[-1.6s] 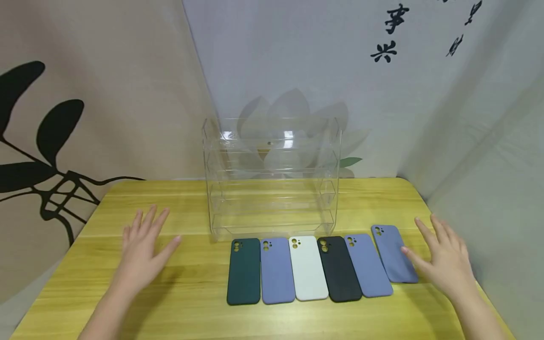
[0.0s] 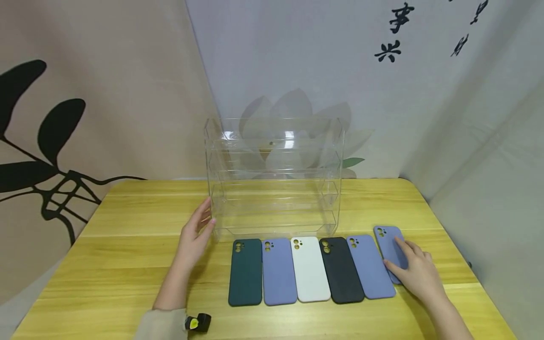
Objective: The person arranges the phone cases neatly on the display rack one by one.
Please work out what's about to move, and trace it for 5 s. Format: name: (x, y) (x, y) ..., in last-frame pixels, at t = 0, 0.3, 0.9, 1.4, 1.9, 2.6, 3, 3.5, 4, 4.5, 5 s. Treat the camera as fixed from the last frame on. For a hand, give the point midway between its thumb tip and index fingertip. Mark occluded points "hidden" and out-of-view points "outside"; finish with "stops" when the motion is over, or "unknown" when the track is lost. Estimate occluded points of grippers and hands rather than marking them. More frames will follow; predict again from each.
lavender phone case: (396, 254) (396, 255) (396, 257) (401, 251) (404, 237) (394, 212) (371, 197) (339, 173) (309, 149) (279, 132) (262, 128)
right hand: (384, 248) (385, 249) (387, 253) (394, 246) (397, 233) (387, 212) (363, 199) (332, 174) (301, 152) (270, 135) (252, 130)

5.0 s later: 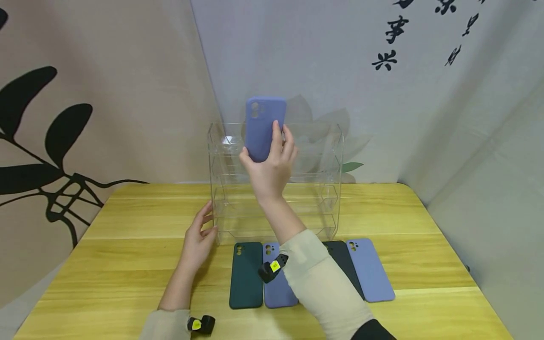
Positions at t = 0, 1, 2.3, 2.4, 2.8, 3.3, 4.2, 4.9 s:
lavender phone case: (264, 133) (254, 142) (250, 153) stops
right hand: (254, 135) (245, 141) (244, 154) (245, 153) (251, 155) (282, 176) (334, 223) (355, 247)

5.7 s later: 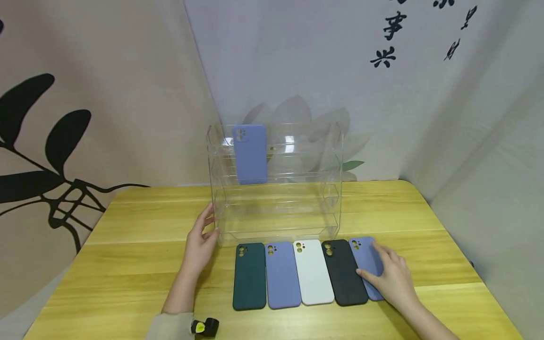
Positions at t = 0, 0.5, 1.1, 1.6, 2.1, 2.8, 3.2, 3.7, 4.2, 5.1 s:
lavender phone case: (373, 268) (373, 268) (376, 264) (376, 244) (365, 222) (339, 181) (323, 161) (311, 146) (301, 142) (297, 152)
right hand: (360, 256) (362, 257) (368, 254) (367, 236) (356, 216) (328, 177) (313, 157) (300, 140) (292, 135) (287, 146)

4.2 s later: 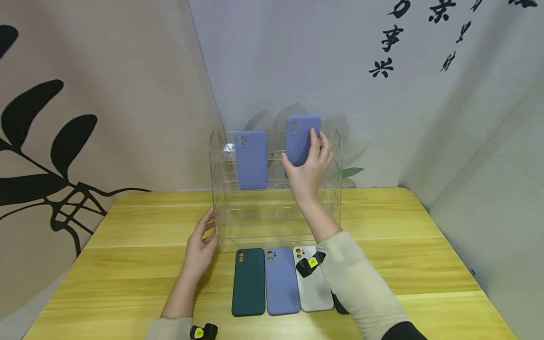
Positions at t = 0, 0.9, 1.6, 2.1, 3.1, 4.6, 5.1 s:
lavender phone case: (302, 148) (297, 158) stops
black phone case: (339, 302) (339, 302) (339, 302) (339, 302) (339, 302) (341, 280) (347, 274)
right hand: (292, 141) (288, 152) (290, 154) (298, 177) (330, 244) (330, 268) (337, 260)

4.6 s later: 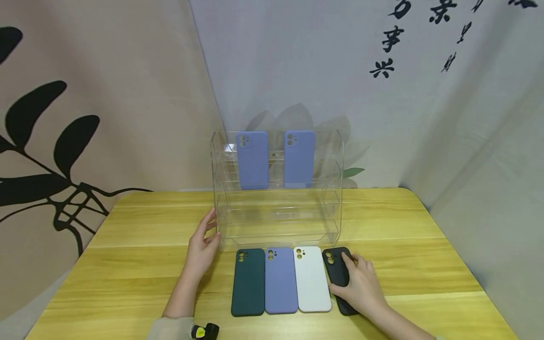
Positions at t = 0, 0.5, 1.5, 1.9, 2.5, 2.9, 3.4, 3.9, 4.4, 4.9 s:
black phone case: (342, 280) (348, 273) (328, 235) (314, 213) (286, 188) (270, 184) (256, 182) (253, 187) stops
right hand: (331, 268) (338, 260) (320, 226) (305, 206) (278, 181) (261, 176) (247, 174) (244, 180) (243, 182) (244, 186)

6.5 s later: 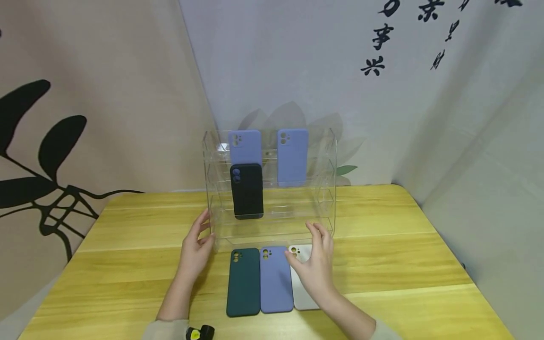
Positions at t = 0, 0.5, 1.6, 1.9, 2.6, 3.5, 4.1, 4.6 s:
white phone case: (303, 280) (303, 280) (304, 277) (306, 278) (309, 271) (303, 216) (294, 188) (294, 181)
right hand: (291, 237) (296, 257) (296, 264) (299, 266) (304, 259) (297, 209) (290, 181) (288, 173)

